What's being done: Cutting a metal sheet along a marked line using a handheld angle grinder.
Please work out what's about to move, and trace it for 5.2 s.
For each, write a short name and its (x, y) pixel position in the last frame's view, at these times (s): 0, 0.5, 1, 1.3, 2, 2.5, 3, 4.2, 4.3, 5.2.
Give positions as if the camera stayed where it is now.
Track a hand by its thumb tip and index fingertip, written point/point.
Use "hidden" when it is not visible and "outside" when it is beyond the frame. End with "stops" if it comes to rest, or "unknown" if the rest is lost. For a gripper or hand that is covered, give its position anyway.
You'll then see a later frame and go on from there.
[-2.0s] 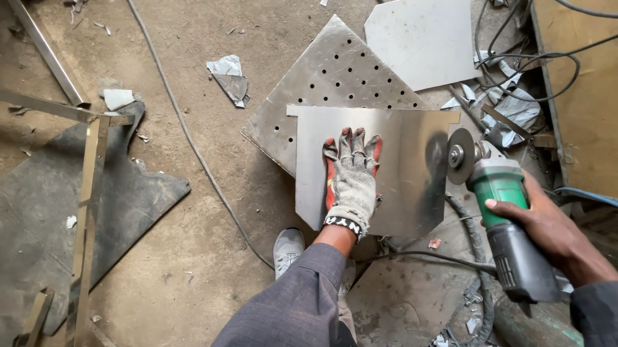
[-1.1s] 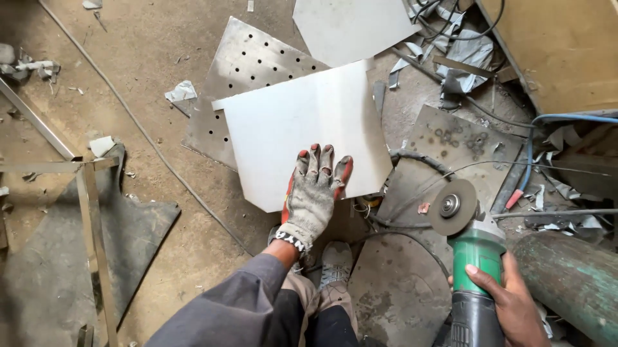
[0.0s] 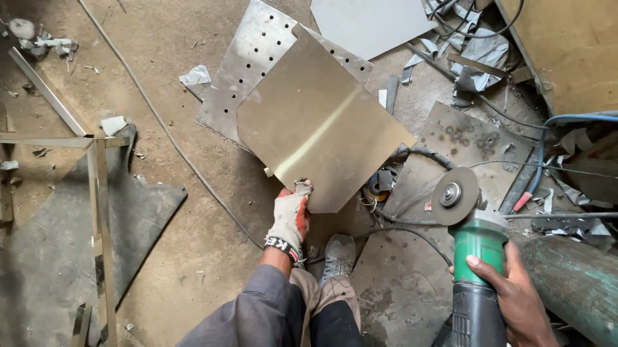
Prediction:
steel sheet with clipped corners and tabs: (319, 120) (313, 152) (325, 152) (325, 152) (323, 148) (323, 146) (327, 146) (319, 159) stops
green and black angle grinder: (477, 253) (470, 239) (445, 148) (437, 113) (422, 141) (420, 176) (421, 222) (439, 270) (445, 251) (454, 125)
left hand: (308, 181)/(301, 180) (267, 170)/(264, 174) (276, 180)/(276, 171) (278, 182)/(276, 171) (278, 172)/(279, 162) (269, 173)/(276, 167) (278, 171)/(287, 169) (267, 175)/(264, 174) (270, 174)/(259, 175) (269, 160)/(264, 167)
right hand: (467, 253)/(477, 231) (454, 237)/(491, 200) (426, 164)/(472, 107) (427, 133)/(460, 70) (416, 163)/(438, 110) (416, 197)/(434, 150) (420, 242)/(428, 200) (435, 294)/(457, 248) (441, 273)/(463, 227) (452, 150)/(471, 87)

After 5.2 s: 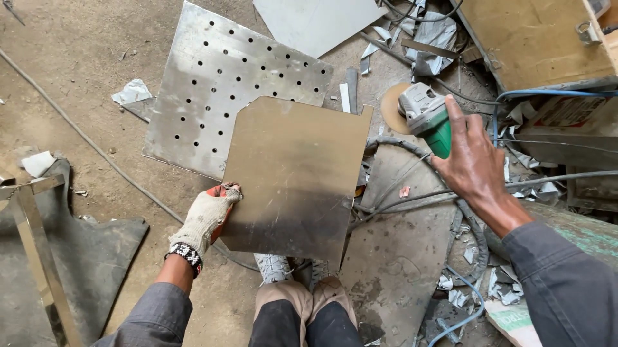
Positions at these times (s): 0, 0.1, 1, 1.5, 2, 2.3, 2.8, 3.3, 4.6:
steel sheet with clipped corners and tabs: (295, 178) (295, 179) (273, 141) (266, 141) (274, 118) (296, 139) (296, 144) (291, 137) (294, 164)
green and black angle grinder: (436, 135) (435, 134) (432, 235) (435, 228) (481, 261) (477, 260) (464, 238) (443, 219) (400, 132)
left hand: (243, 189)/(238, 196) (242, 188)/(238, 196) (256, 236)/(254, 218) (238, 224)/(236, 210) (248, 196)/(282, 165) (307, 205)/(313, 180) (248, 149)/(204, 109) (255, 148)/(215, 105) (244, 136)/(251, 134)
right hand: (437, 160)/(450, 96) (433, 159)/(448, 95) (417, 249)/(453, 213) (420, 240)/(459, 209) (461, 278)/(507, 236) (455, 272)/(505, 234) (446, 253)/(488, 207) (424, 234)/(466, 189) (392, 155)/(418, 95)

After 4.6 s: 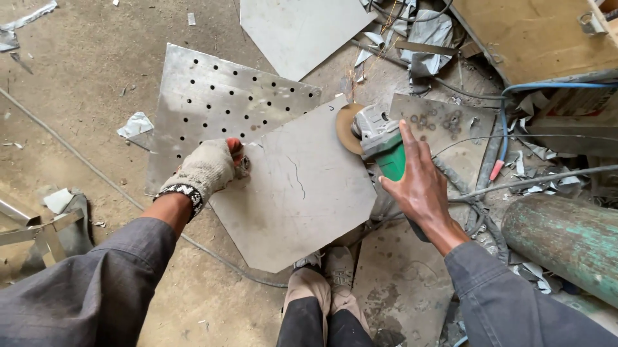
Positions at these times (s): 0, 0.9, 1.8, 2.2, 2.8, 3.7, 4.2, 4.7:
steel sheet with clipped corners and tabs: (293, 185) (292, 185) (292, 182) (294, 180) (290, 179) (294, 176) (288, 164) (285, 161)
green and black angle grinder: (389, 159) (388, 137) (400, 161) (406, 183) (424, 229) (418, 199) (430, 246) (419, 174)
left hand: (241, 164)/(248, 161) (239, 153)/(239, 154) (234, 167)/(240, 156) (237, 158)/(238, 151) (239, 153)/(239, 148) (239, 152)/(238, 145) (236, 175)/(231, 170) (228, 174)/(225, 175)
right hand: (383, 181)/(403, 120) (393, 152)/(402, 105) (396, 178)/(416, 125) (402, 198)/(419, 150) (418, 244)/(438, 203) (417, 213)/(433, 170) (422, 261)/(446, 217) (412, 192)/(442, 145)

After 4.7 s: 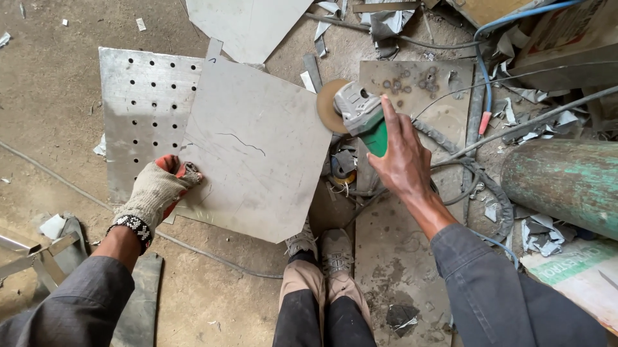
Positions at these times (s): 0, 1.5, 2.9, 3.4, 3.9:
steel sheet with clipped corners and tabs: (251, 149) (250, 141) (245, 132) (240, 122) (243, 118)
green and black angle grinder: (374, 135) (365, 170) (368, 160) (393, 234) (384, 196)
left hand: (193, 171)/(191, 173) (197, 173)/(197, 180) (218, 188)/(204, 182) (216, 174)/(207, 178) (215, 176)/(210, 172)
right hand: (372, 155)/(389, 98) (361, 181)/(378, 138) (372, 174)/(377, 126) (393, 248)/(400, 209) (382, 202)/(389, 169)

